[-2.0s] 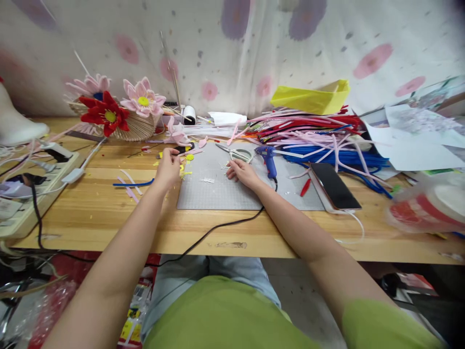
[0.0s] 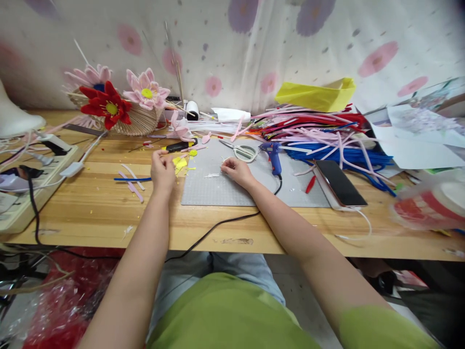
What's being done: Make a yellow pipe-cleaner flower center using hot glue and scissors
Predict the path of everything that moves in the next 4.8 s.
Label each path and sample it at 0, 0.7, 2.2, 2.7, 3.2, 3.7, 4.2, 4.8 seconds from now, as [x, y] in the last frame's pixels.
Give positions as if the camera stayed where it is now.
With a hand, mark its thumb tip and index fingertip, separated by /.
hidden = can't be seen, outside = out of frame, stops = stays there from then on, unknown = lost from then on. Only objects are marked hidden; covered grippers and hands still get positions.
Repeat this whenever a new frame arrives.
small white stamen: hidden hidden hidden hidden hidden hidden [214, 169] [204, 169]
short pink pipe-cleaner scrap: [163, 159] [164, 176] stops
left hand: [172, 156]/[169, 153] [205, 178]/[211, 160] [205, 178]/[210, 163] [205, 177]/[210, 163] [206, 172]/[206, 155] [209, 168]/[209, 156] [211, 170]/[214, 167] [203, 168]/[194, 154]
right hand: [221, 168]/[223, 169] [221, 174]/[216, 167] [221, 172]/[215, 160] [221, 171]/[215, 161] [234, 155]/[242, 145] [223, 168]/[218, 156] [220, 169]/[214, 159] [271, 175]/[278, 176]

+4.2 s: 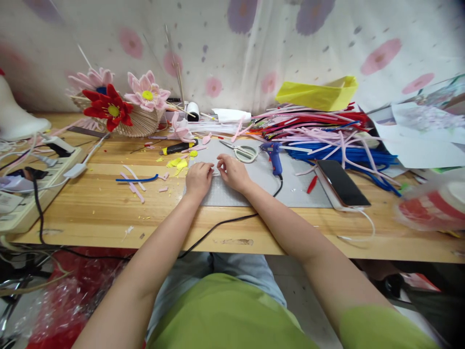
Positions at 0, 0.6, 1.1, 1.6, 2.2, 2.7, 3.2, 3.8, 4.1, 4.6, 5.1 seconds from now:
blue hot glue gun: [273, 152] [273, 152] [272, 149] [242, 162] [237, 166] [237, 166] [237, 167] [272, 151] [248, 159] [238, 167] [238, 166]
small white stamen: [214, 170] [205, 169] [207, 170] stops
left hand: [212, 170]/[214, 167] [204, 169]/[195, 155] [206, 170]/[197, 153] [207, 172]/[198, 152] [209, 172]/[201, 154] stops
right hand: [221, 169]/[215, 159] [272, 175]/[278, 176] [263, 157]/[268, 158] [235, 169]/[240, 173] [230, 174]/[230, 169] [230, 174]/[229, 170] [231, 174]/[230, 170] [260, 155]/[264, 161] [241, 167]/[244, 168] [230, 174]/[230, 170] [231, 173]/[231, 171]

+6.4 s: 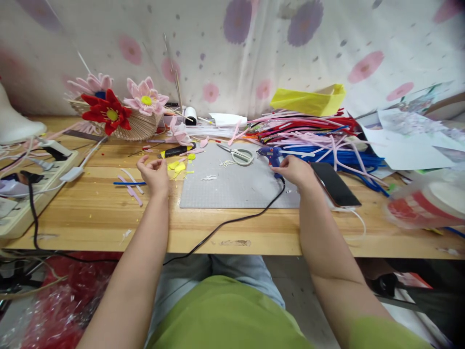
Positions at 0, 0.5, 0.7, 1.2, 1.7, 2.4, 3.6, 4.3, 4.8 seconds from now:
small yellow strip: hidden hidden hidden hidden [187, 159] [213, 168] [208, 168] [216, 166] [216, 167]
small white stamen: hidden hidden hidden hidden hidden [207, 172] [206, 171] [195, 168] hidden
left hand: [164, 162]/[148, 157] [161, 161]/[145, 160] [158, 162]/[144, 163] [158, 162]/[145, 162] [164, 161]/[150, 160] [207, 172]/[196, 162] [207, 173]/[195, 163] [193, 165]/[183, 160] [190, 157]/[190, 163]
right hand: [269, 169]/[278, 168] [201, 169]/[203, 173] [188, 168]/[186, 165] [177, 163]/[174, 155] [186, 163]/[185, 156] [215, 169]/[218, 163] [211, 170]/[215, 163] [219, 167]/[223, 161] [217, 168]/[221, 162]

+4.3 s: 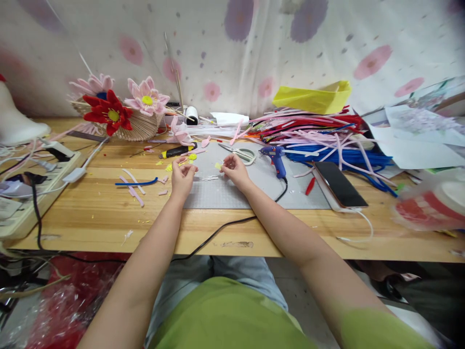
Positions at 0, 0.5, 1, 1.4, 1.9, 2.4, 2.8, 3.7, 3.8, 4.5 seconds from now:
small yellow strip: [218, 166] [218, 166] [214, 166] [211, 167] [210, 169] [207, 171] [207, 172] [207, 167] stops
left hand: [194, 165]/[185, 160] [191, 157]/[192, 163] [197, 161]/[196, 162] [204, 168]/[195, 161] [204, 171]/[197, 159] [207, 173]/[200, 160] [206, 173]/[202, 162] [206, 167]/[195, 163] stops
right hand: [221, 167]/[225, 161] [219, 168]/[223, 162] [216, 167]/[218, 163] [214, 167]/[216, 163] [211, 170]/[213, 166] [208, 171]/[212, 167] [208, 172]/[211, 167] [205, 171]/[212, 161] [205, 171]/[212, 161] [208, 167]/[214, 168]

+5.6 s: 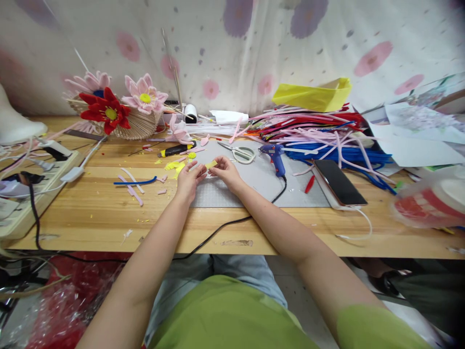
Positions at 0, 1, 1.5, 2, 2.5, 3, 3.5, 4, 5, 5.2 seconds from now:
small yellow strip: [210, 165] [210, 169] [212, 168] [225, 173] [232, 172] stops
left hand: [205, 165]/[197, 162] [208, 172]/[202, 166] [195, 159]/[204, 167] [209, 168]/[205, 167] [208, 174]/[209, 170] [213, 175]/[214, 171] [209, 176]/[209, 168] [209, 171]/[208, 167] [208, 172]/[209, 172] [208, 172]/[208, 173]
right hand: [207, 169]/[215, 163] [211, 164]/[218, 161] [213, 164]/[220, 161] [227, 169]/[228, 166] [241, 172]/[236, 165] [213, 173]/[206, 165] [213, 168]/[213, 160] [215, 175]/[213, 164] [279, 178]/[288, 184] [273, 167]/[281, 163]

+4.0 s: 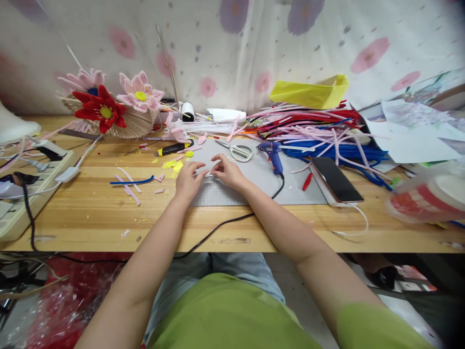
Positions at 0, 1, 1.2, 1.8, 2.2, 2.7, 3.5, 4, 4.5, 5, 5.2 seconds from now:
blue hot glue gun: [272, 152] [272, 152] [272, 150] [240, 158] [235, 165] [234, 166] [235, 165] [266, 146] [270, 151] stops
small white stamen: [209, 174] [206, 169] [206, 169] [205, 169] [207, 170] [207, 170] [207, 170] [207, 167] [201, 164] stops
right hand: [213, 173]/[211, 163] [277, 176]/[286, 181] [270, 165]/[278, 161] [236, 165]/[240, 172] [227, 171]/[236, 179] [226, 172]/[236, 179] [227, 171]/[237, 179] [254, 150]/[257, 161] [263, 161]/[274, 158] [234, 172]/[227, 167] [231, 177]/[225, 169]

